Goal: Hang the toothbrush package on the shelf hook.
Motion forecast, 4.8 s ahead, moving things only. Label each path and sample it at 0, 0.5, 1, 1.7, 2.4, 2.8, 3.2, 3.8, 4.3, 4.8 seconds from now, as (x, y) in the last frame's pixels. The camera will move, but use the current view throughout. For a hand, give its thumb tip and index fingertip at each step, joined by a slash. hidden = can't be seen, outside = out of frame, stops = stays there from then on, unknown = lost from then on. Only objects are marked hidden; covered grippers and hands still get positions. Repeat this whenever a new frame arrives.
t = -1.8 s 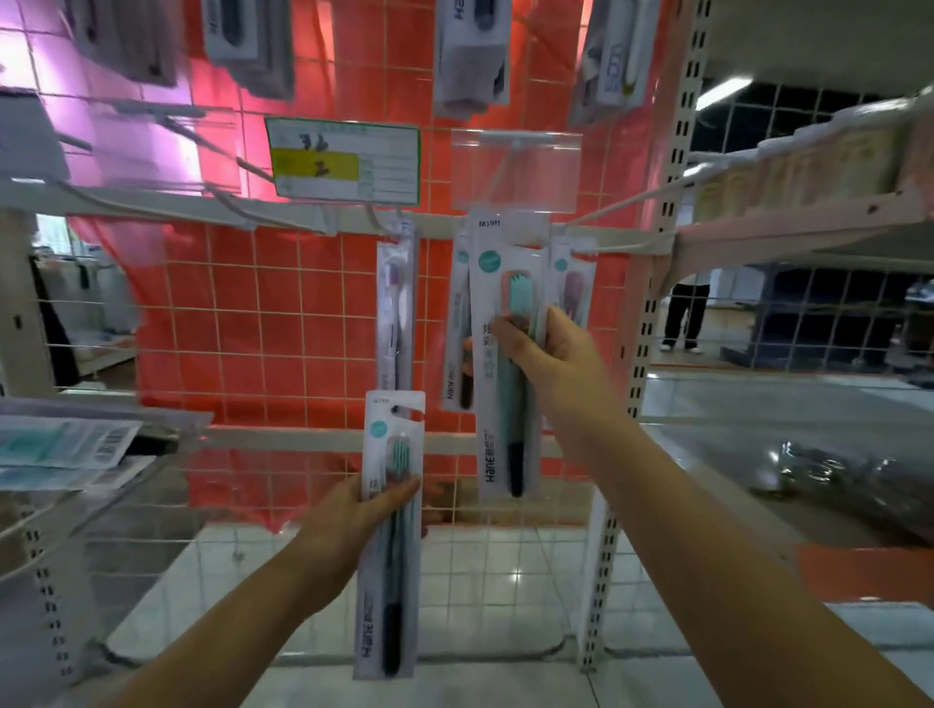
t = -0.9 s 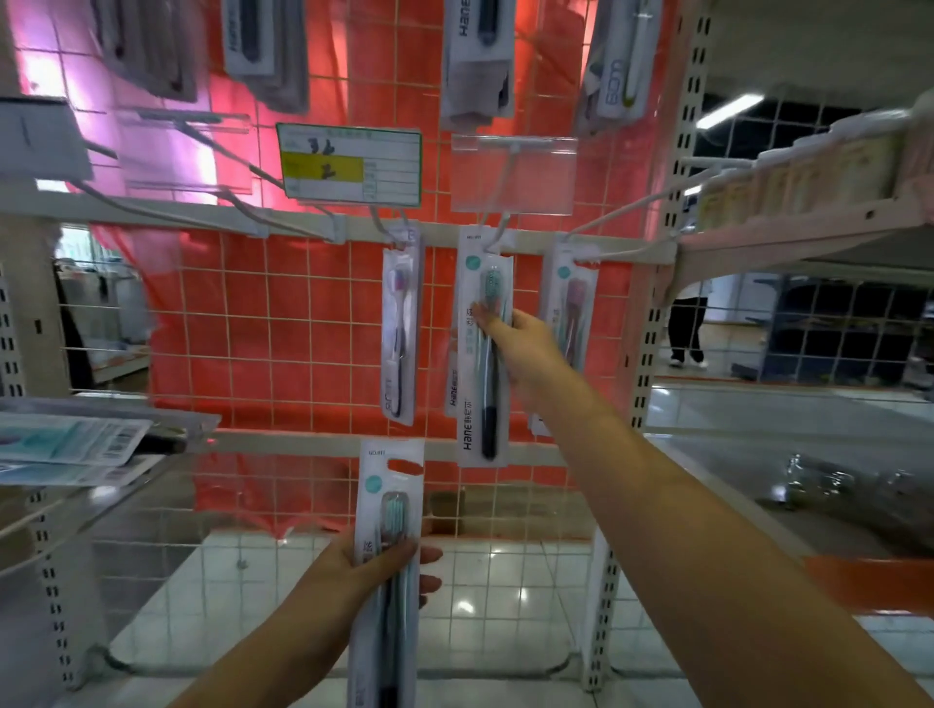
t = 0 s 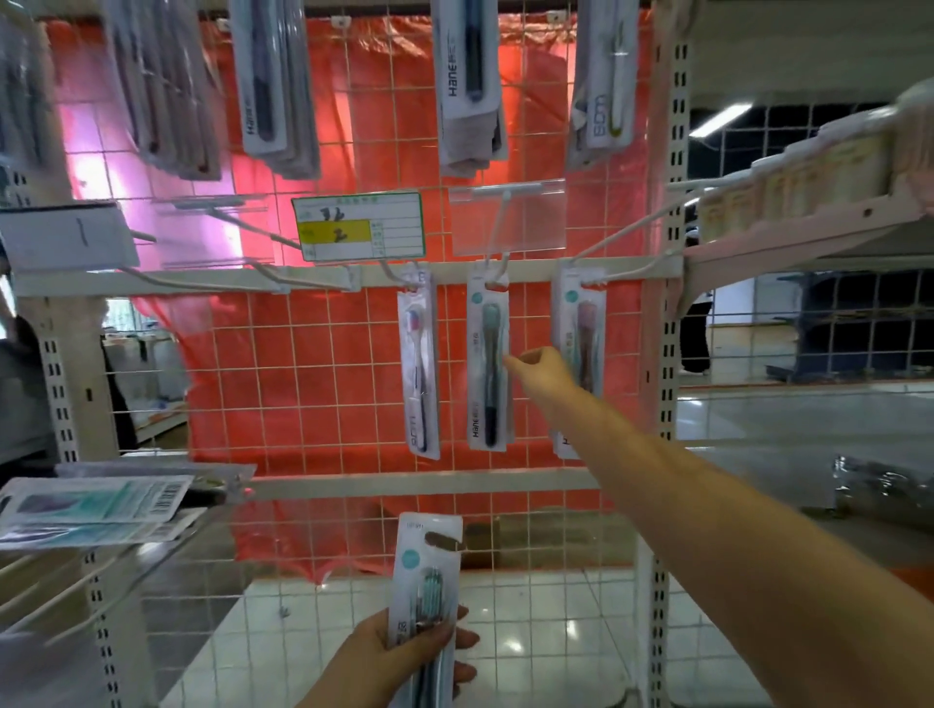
green toothbrush package: (423, 628) (471, 504) (501, 420) (495, 385) (491, 365) stops
left hand: (468, 633)/(461, 615) (508, 455)/(516, 453) (563, 347)/(555, 356) (530, 324)/(516, 351) (482, 377)/(454, 376) (439, 590)/(434, 585) (364, 519)/(364, 531) (28, 419)/(27, 460) outside outside
right hand: (505, 353)/(517, 357) (557, 462)/(550, 450) (591, 595)/(576, 604) (591, 672)/(572, 657) (599, 662)/(583, 645) (506, 618)/(506, 611) (429, 482)/(435, 498) (248, 440)/(277, 477) outside outside/(53, 447)

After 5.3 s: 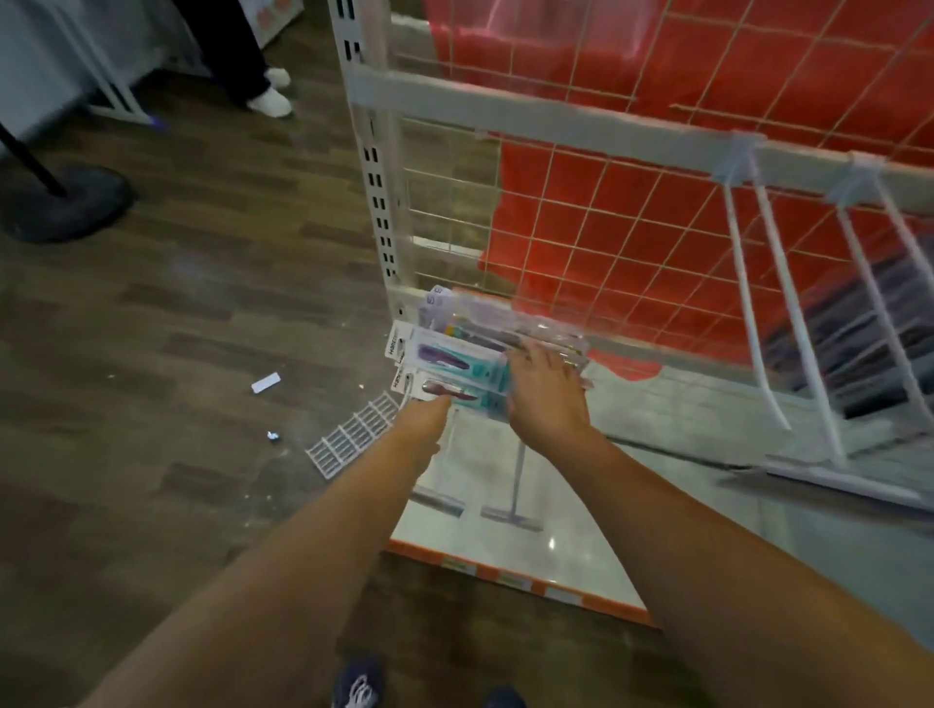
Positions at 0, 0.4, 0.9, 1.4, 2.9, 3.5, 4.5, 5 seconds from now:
purple toothbrush package: (460, 361) (458, 363) (466, 374) (479, 342) (578, 418) outside hidden hidden
pink toothbrush package: (460, 394) (457, 396) (445, 401) (440, 395) (392, 371) (743, 244) outside outside
left hand: (451, 396)/(443, 408) (461, 395)/(464, 406) (440, 399)/(444, 406) (425, 373)/(436, 390) (499, 211)/(548, 270) unknown
right hand: (507, 393)/(508, 348) (499, 393)/(499, 346) (505, 414)/(505, 364) (490, 427)/(514, 376) (544, 503)/(485, 369) outside unknown

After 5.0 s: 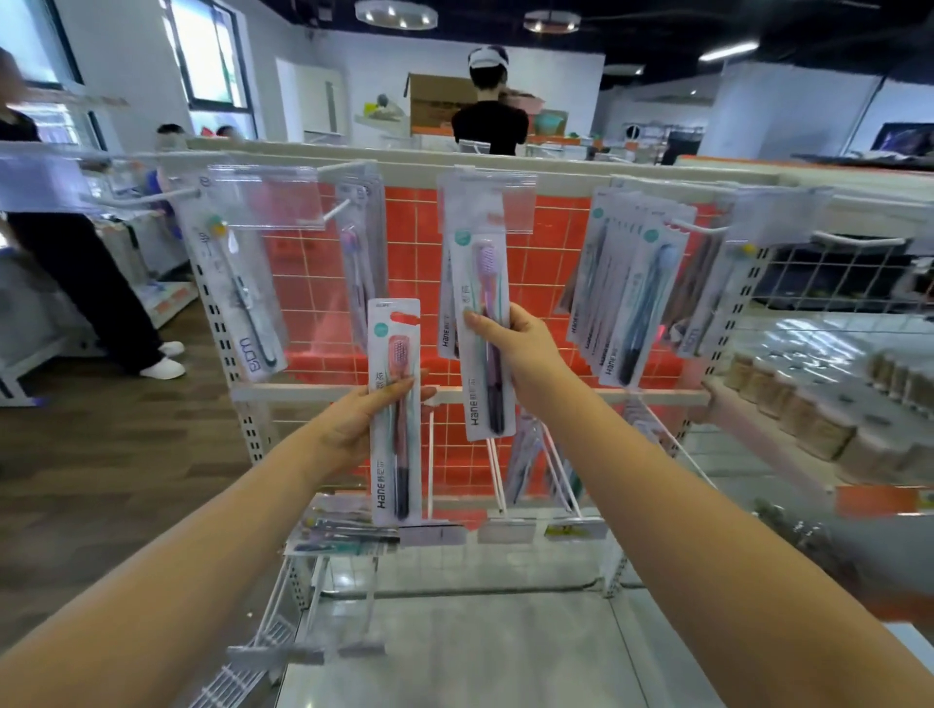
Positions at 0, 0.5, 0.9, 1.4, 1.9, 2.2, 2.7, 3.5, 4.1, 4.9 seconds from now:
purple toothbrush package: (483, 328) (473, 306) (467, 291) (450, 281) stops
pink toothbrush package: (394, 413) (395, 392) (400, 369) (502, 366) (656, 418) (786, 509) (851, 623) (840, 567) (766, 512) (701, 452)
left hand: (415, 385)/(433, 385) (393, 390)/(411, 398) (384, 387)/(401, 393) (447, 388)/(449, 397) (530, 409)/(543, 418) (620, 457)/(634, 464) (714, 589)/(720, 588) (716, 554)/(700, 553) (682, 530)/(672, 531) (649, 489)/(623, 477)
right hand: (462, 317)/(464, 313) (456, 293)/(459, 296) (452, 280)/(455, 286) (481, 340)/(492, 332) (591, 437)/(581, 428) (691, 477)/(681, 470) (770, 580)/(764, 569) (721, 570)/(711, 554) (694, 561)/(683, 550) (669, 541)/(660, 530)

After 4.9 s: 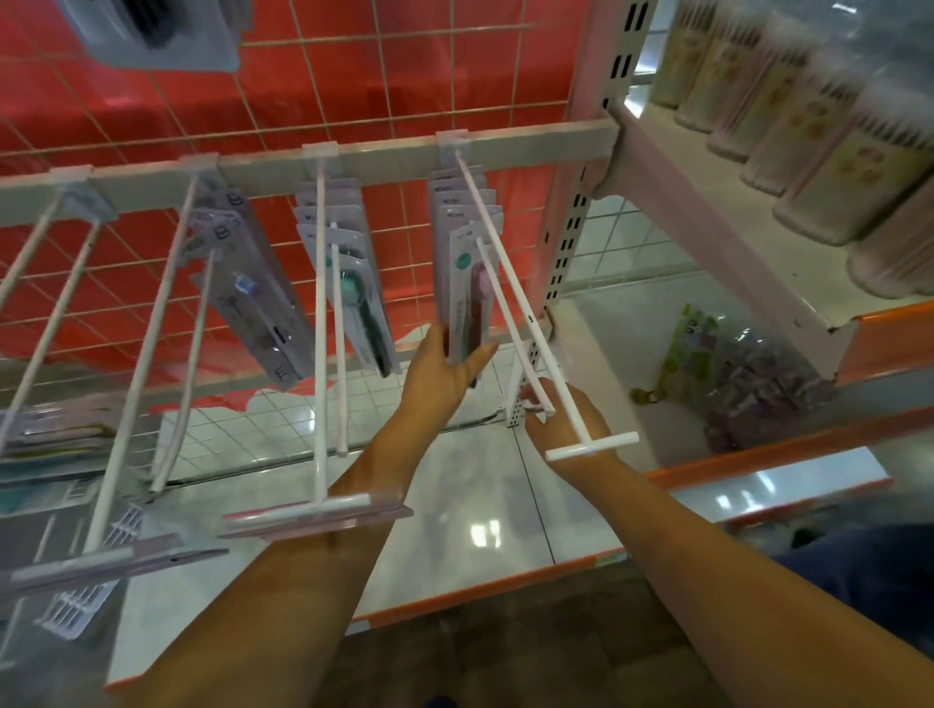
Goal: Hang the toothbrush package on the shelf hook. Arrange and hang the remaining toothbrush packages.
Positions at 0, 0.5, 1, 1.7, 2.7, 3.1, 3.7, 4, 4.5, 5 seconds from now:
left hand: (494, 337)/(460, 317) (471, 491)/(457, 460) outside/(495, 644) unknown
right hand: (528, 413)/(521, 393) (550, 482)/(537, 446) (619, 707)/(590, 614) unknown

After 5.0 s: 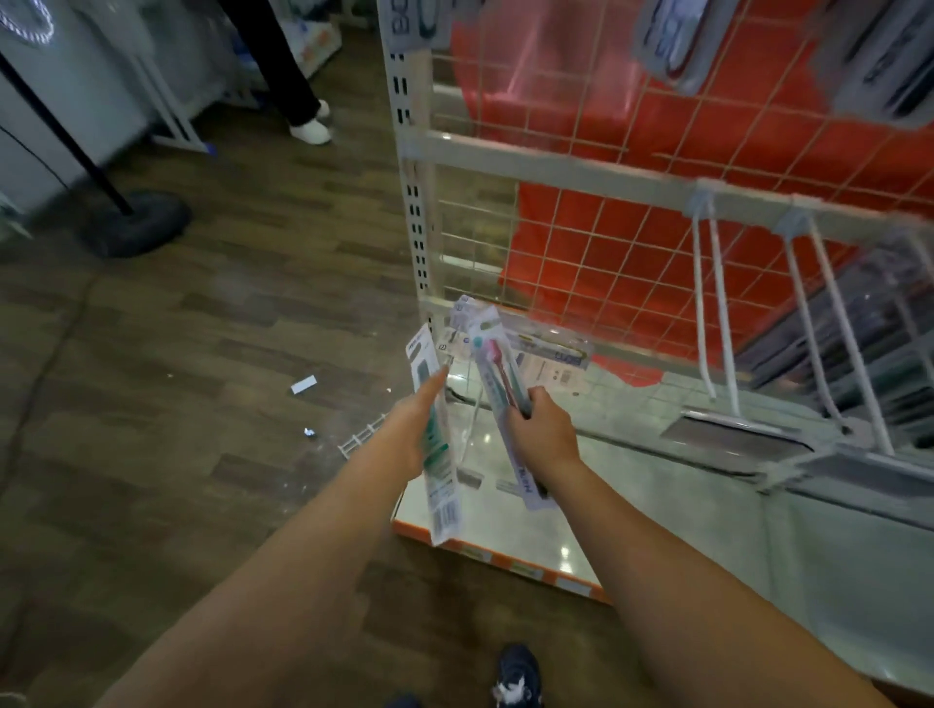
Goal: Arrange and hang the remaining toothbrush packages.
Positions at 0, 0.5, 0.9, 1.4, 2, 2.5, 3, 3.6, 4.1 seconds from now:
green toothbrush package: (433, 435) (376, 406) (405, 351) (497, 272) (612, 280) (850, 313) outside outside outside
pink toothbrush package: (508, 406) (496, 384) (536, 309) (659, 262) (788, 290) outside outside outside outside
left hand: (453, 366)/(449, 402) (413, 321)/(442, 379) (425, 210)/(485, 283) (542, 204)/(583, 202) (671, 229)/(707, 234) outside outside outside outside
right hand: (507, 401)/(514, 408) (491, 376)/(492, 365) (525, 303)/(519, 296) (658, 261)/(633, 233) (809, 254)/(749, 268) outside outside outside outside

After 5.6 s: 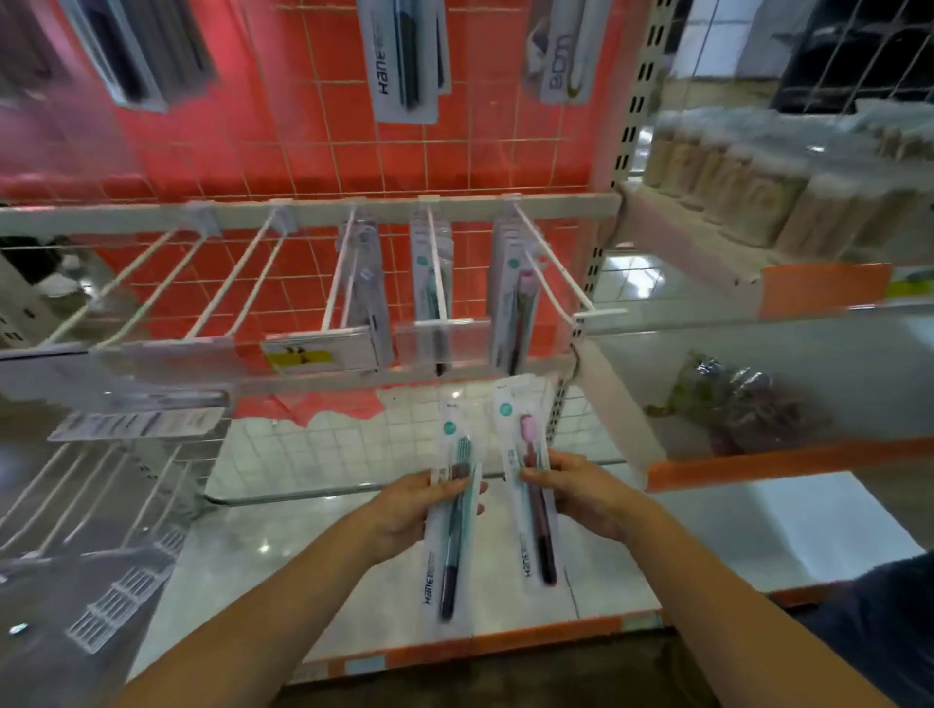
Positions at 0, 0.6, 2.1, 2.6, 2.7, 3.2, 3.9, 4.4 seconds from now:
green toothbrush package: (454, 514) (443, 487) (436, 438) (431, 389) (431, 375) (433, 346) stops
pink toothbrush package: (530, 485) (505, 459) (521, 439) (523, 456) (526, 458) (531, 472) (554, 427) (541, 384)
left hand: (469, 484)/(479, 484) (452, 460)/(461, 457) (454, 395)/(462, 381) (450, 348)/(450, 340) (450, 336)/(446, 330) (446, 311)/(438, 312) (420, 371)/(408, 361) (408, 415)/(401, 404)
right hand: (518, 477)/(508, 471) (503, 443)/(489, 448) (520, 425)/(504, 406) (522, 433)/(509, 426) (525, 436)/(512, 430) (529, 449)/(516, 440) (554, 407)/(538, 405) (537, 360)/(529, 362)

